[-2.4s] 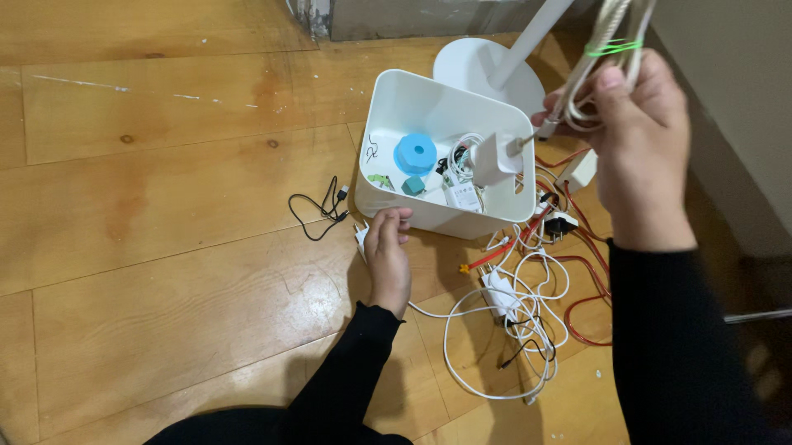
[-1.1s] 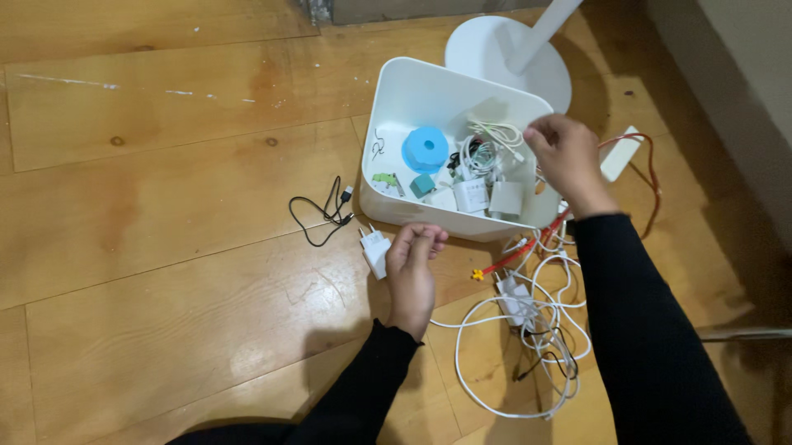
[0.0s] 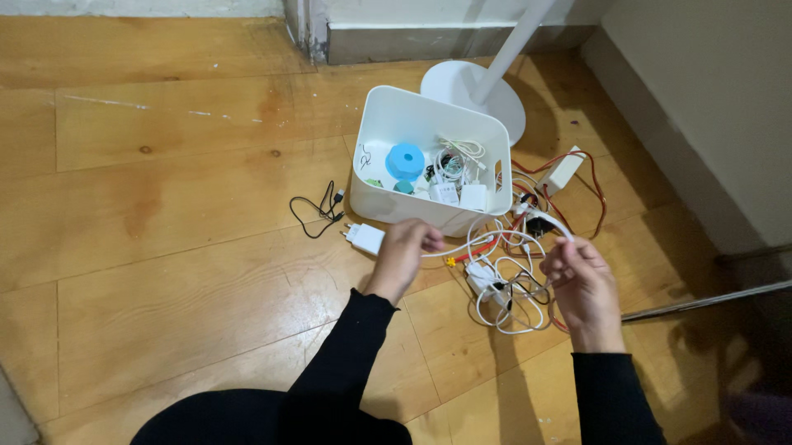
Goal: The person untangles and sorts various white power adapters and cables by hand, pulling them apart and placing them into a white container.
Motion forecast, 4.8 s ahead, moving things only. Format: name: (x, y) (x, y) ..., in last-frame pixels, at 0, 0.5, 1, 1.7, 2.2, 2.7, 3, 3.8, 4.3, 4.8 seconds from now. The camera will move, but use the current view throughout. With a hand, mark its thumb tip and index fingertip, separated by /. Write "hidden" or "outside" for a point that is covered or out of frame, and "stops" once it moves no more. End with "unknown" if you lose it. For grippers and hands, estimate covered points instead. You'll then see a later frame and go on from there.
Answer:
white charger with long loose cable: (366, 239) (358, 259) (351, 256) (347, 258) stops
short black USB cable: (522, 289) (522, 289) (522, 289) (488, 321) (564, 262) (476, 251) (491, 238) (456, 245) (480, 251) (476, 244)
left hand: (422, 223)/(435, 235) (410, 229)/(424, 233) (407, 226)/(418, 230) (416, 229)/(418, 237) (433, 251)/(432, 259) (476, 246)/(486, 239) (475, 256)/(481, 260) (460, 230)/(472, 226) (486, 264)/(497, 265) (473, 261)/(488, 251)
right hand: (570, 244)/(560, 243) (592, 252)/(577, 255) (591, 226)/(583, 229) (477, 301)/(485, 314) (618, 216)/(588, 223) (493, 231)/(489, 261) (521, 235)/(512, 226) (471, 282)/(467, 285) (492, 229)/(488, 231) (494, 241)/(484, 231)

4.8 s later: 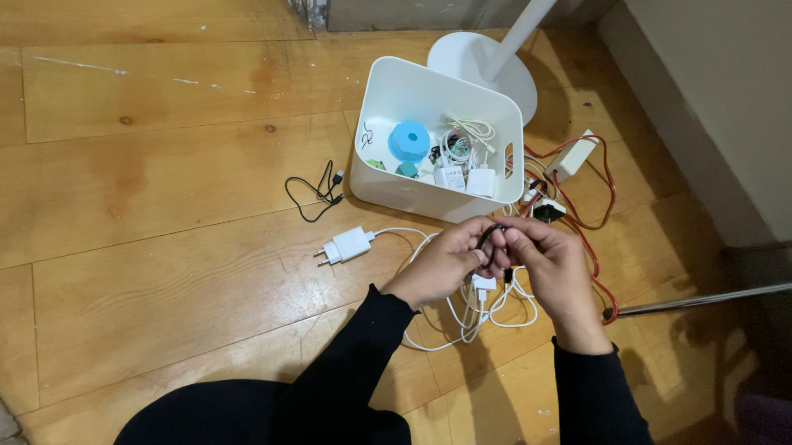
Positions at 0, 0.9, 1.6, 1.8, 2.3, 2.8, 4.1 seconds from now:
short black USB cable: (494, 237) (491, 239) (464, 235) (430, 212) (331, 149) (347, 149) (355, 150)
left hand: (485, 253)/(502, 243) (488, 241)/(501, 260) (467, 234)/(477, 254) (433, 213)/(439, 233) (334, 166)/(351, 176) (350, 165)/(367, 175) (358, 168)/(375, 175)
right hand: (509, 233)/(499, 221) (505, 232)/(501, 230) (475, 236)/(471, 229) (445, 208)/(439, 205) (364, 131)/(367, 125) (366, 141)/(371, 137) (369, 145)/(369, 141)

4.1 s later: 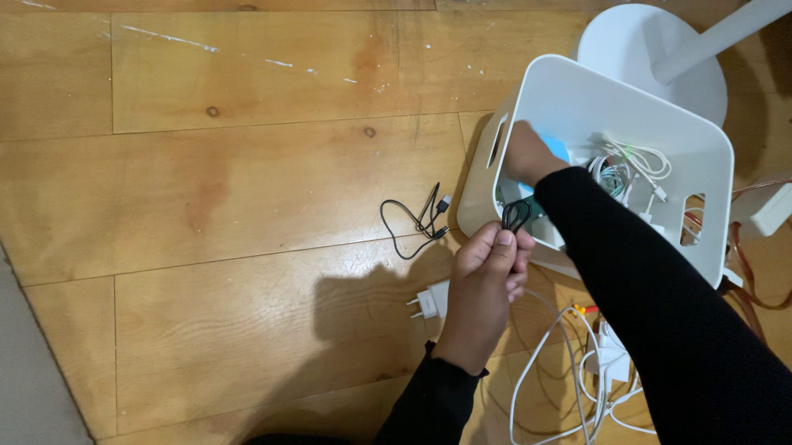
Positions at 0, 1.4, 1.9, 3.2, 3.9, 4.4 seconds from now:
short black USB cable: (515, 216) (688, 381) (684, 369) (622, 281) (628, 298) (666, 352)
thin black twist tie: hidden hidden outside hidden hidden (711, 372)
left hand: (509, 233)/(531, 248) (686, 394)/(696, 381) (664, 365)/(660, 364) (601, 288)/(611, 311) (614, 301)/(612, 322) (651, 355)/(640, 379)
right hand: (488, 155)/(489, 150) (712, 385)/(700, 364) (676, 384)/(678, 352) (615, 303)/(609, 293) (581, 284)/(584, 271) (676, 333)/(672, 313)

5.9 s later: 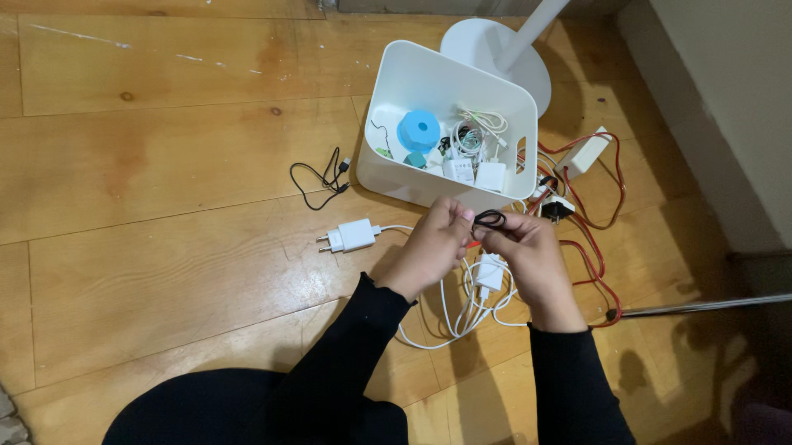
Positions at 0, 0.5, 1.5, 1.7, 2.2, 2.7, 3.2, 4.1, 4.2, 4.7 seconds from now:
thin black twist tie: (474, 225) hidden hidden hidden hidden hidden hidden (492, 222) (492, 222) hidden
left hand: (471, 212)/(465, 222) (483, 214)/(482, 215) (491, 219)/(492, 219) (489, 219)/(487, 220) (483, 219)/(479, 222) (482, 211)/(483, 222) (486, 215)/(482, 226) (482, 209)/(482, 226) (483, 211)/(481, 220) (477, 225)/(469, 248)
right hand: (484, 237)/(477, 225) (502, 214)/(484, 227) (508, 228)/(493, 218) (498, 231)/(489, 222) (492, 229)/(491, 221) (496, 224)/(498, 215) (487, 223)/(487, 227) (525, 211)/(518, 204) (519, 209)/(503, 226) (481, 238)/(485, 238)

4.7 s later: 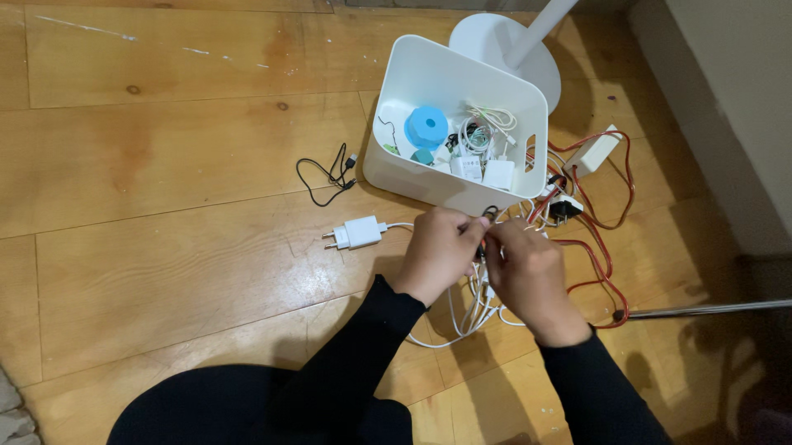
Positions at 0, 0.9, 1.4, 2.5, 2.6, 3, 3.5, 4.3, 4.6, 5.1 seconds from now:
short black USB cable: (488, 222) (462, 120) (407, 107) stops
short black USB cable: (327, 176) (327, 176) (327, 176) (492, 202) (504, 217) (514, 232) (508, 229) (508, 239) (494, 230) (529, 245)
left hand: (484, 223)/(476, 247) (355, 165)/(351, 151) (336, 167)/(345, 155) (496, 199)/(497, 202) (509, 215)/(510, 220) (514, 218)/(516, 227) (517, 225)/(526, 232) (512, 215)/(513, 240) (495, 198)/(515, 192) (525, 243)/(547, 239)
right hand: (489, 237)/(493, 237) (471, 114)/(476, 113) (417, 99)/(420, 100) (474, 261)/(504, 213) (496, 251)/(497, 230) (534, 265)/(553, 254) (513, 264)/(520, 243) (533, 222)/(534, 224) (502, 246)/(497, 261) (560, 253)/(553, 243)

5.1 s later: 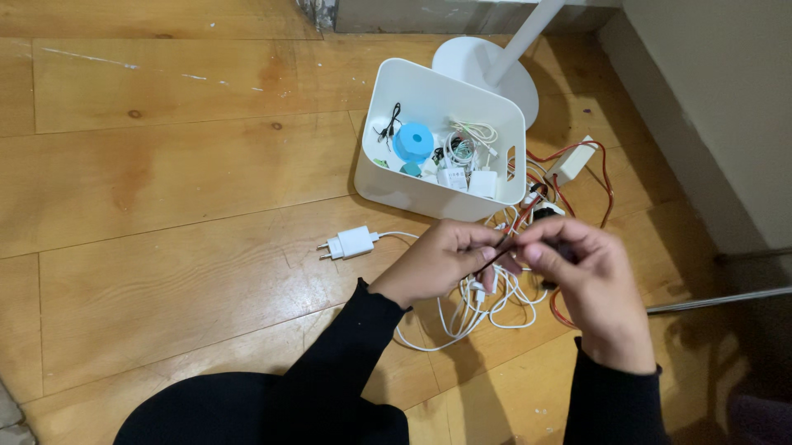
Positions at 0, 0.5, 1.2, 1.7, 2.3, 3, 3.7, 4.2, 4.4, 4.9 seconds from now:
short black USB cable: (502, 251) (499, 212) (473, 230) (528, 253) (490, 215) (500, 225) (494, 246) (509, 229) (508, 228) (490, 229)
left hand: (496, 248)/(517, 244) (463, 210)/(489, 221) (465, 209)/(472, 167) (508, 274)/(538, 248) (478, 220)/(503, 191) (484, 233)/(505, 238) (481, 222)/(488, 247) (494, 231)/(502, 249) (499, 239)/(506, 235) (501, 241)/(516, 239)
right hand: (527, 256)/(521, 247) (572, 214)/(561, 217) (507, 368)/(488, 365) (570, 184)/(576, 177) (499, 258)/(502, 244) (502, 231)/(488, 231) (502, 237)/(488, 246) (528, 225)/(515, 236) (527, 223)/(509, 226) (505, 222)/(501, 212)

